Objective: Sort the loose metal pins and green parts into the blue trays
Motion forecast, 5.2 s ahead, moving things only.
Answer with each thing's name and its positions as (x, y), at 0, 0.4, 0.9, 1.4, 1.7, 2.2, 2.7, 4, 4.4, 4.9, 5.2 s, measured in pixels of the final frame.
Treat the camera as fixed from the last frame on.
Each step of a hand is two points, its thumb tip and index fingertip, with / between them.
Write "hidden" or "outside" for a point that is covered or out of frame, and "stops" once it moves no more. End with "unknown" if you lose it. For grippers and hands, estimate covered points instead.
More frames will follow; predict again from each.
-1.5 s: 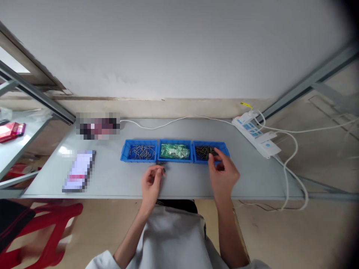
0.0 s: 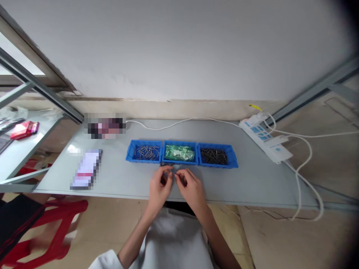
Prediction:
left hand: (172, 173)/(173, 170) (177, 177)/(181, 179) (175, 175)/(176, 175) (176, 175)/(176, 176) (176, 175)/(176, 176) (176, 176)/(177, 176) (166, 171)/(166, 171) (171, 173)/(173, 173) (175, 177)/(178, 177) stops
right hand: (178, 174)/(176, 177) (177, 175)/(177, 178) (181, 174)/(178, 176) (180, 177)/(177, 178) (181, 177)/(178, 177) (179, 176)/(178, 177) (187, 174)/(185, 174) (180, 174)/(179, 177) (180, 175)/(178, 177) (178, 177)/(174, 171) (177, 177)/(175, 172)

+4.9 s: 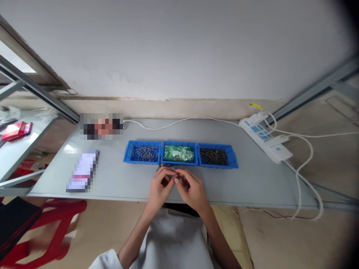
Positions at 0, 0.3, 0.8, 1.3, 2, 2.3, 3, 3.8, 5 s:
small dark metal pin: (174, 176) (174, 176) (175, 175) (213, 154) hidden hidden hidden hidden hidden
left hand: (175, 176)/(176, 177) (174, 176)/(175, 177) (174, 177)/(175, 178) (166, 171)/(169, 174) (173, 175)/(175, 173) (175, 179)/(176, 179) (173, 176)/(171, 176) (152, 163)/(150, 165) (173, 177)/(175, 175)
right hand: (177, 179)/(174, 173) (176, 179)/(174, 173) (177, 178)/(174, 174) (214, 156)/(214, 152) (180, 174)/(177, 175) (179, 176)/(178, 178) (176, 178)/(174, 176) (178, 176)/(174, 175) (178, 176)/(175, 173)

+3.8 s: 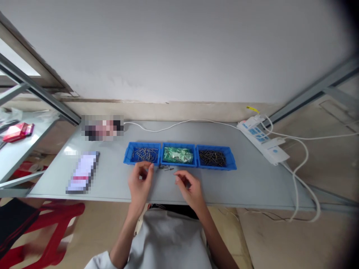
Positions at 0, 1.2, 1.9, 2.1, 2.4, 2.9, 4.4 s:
left hand: (152, 164)/(150, 166) (173, 178)/(174, 176) (173, 176)/(174, 175) (174, 177)/(174, 176) (169, 172)/(168, 173) (167, 173)/(170, 173) (176, 180)/(174, 181)
right hand: (177, 177)/(174, 177) (178, 177)/(175, 174) (177, 176)/(175, 173) (177, 176)/(176, 175) (215, 159)/(219, 154) (195, 173)/(189, 169) (180, 177)/(180, 178)

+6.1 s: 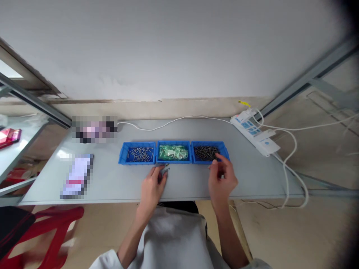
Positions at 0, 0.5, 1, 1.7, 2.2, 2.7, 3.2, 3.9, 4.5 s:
left hand: (164, 173)/(164, 169) (163, 172)/(164, 172) (168, 173)/(166, 173) (169, 174)/(167, 174) (158, 173)/(159, 171) (157, 172)/(157, 173) (170, 175)/(171, 172) (169, 174)/(168, 174) (165, 175)/(165, 173)
right hand: (214, 160)/(215, 155) (191, 170)/(187, 166) (172, 176)/(167, 171) (173, 174)/(169, 172) (207, 153)/(210, 149) (192, 169)/(189, 165) (173, 174)/(169, 167) (171, 174)/(169, 171) (206, 155)/(207, 152)

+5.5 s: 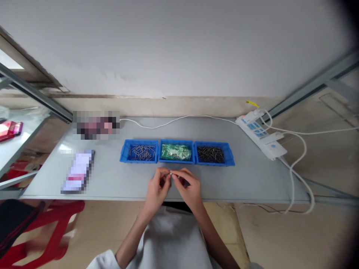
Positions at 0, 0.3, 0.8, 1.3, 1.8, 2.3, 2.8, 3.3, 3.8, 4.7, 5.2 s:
blue plastic tray: (140, 151) (140, 151) (140, 151) (140, 151) (140, 151) (139, 152) (139, 163) (143, 180) (170, 192) (178, 181) (178, 178)
bunch of silver metal pins: (142, 152) (142, 152) (142, 152) (142, 152) (142, 152) (142, 153) (142, 162) (145, 180) (170, 191) hidden hidden
left hand: (170, 176)/(168, 176) (170, 176)/(168, 176) (171, 175)/(169, 176) (170, 175)/(167, 176) (160, 169)/(159, 169) (137, 161)/(136, 157) (134, 177)/(137, 174) (139, 197)/(144, 193) (165, 200)/(169, 197) (170, 191)/(165, 170) (168, 179)/(161, 166)
right hand: (174, 175)/(169, 174) (175, 174)/(170, 172) (178, 169)/(174, 169) (179, 169)/(174, 169) (179, 169)/(174, 168) (180, 168)/(176, 168) (181, 168)/(176, 168) (165, 193)/(169, 169) (180, 197)/(178, 181) (182, 189)/(191, 168) (182, 182)/(190, 166)

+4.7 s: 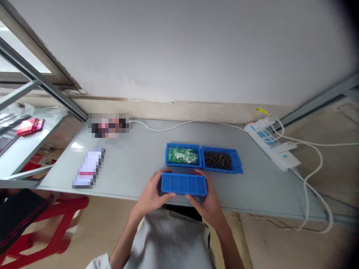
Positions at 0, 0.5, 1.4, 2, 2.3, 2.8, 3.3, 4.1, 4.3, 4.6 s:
blue plastic tray: (183, 185) (183, 182) (184, 180) (186, 180) (194, 180) (207, 180) (214, 193) (221, 193) (195, 188) (142, 189)
left hand: (176, 193)/(171, 172) (174, 182)/(167, 168) (164, 178)/(164, 166) (154, 180)/(158, 169) (160, 187)/(158, 171) (188, 200)/(170, 171) (186, 190)/(169, 166) (181, 190)/(165, 167) (150, 190)/(154, 172) (115, 199)/(137, 178)
right hand: (187, 193)/(197, 172) (187, 186)/(196, 171) (197, 180)/(200, 169) (203, 181)/(202, 169) unknown

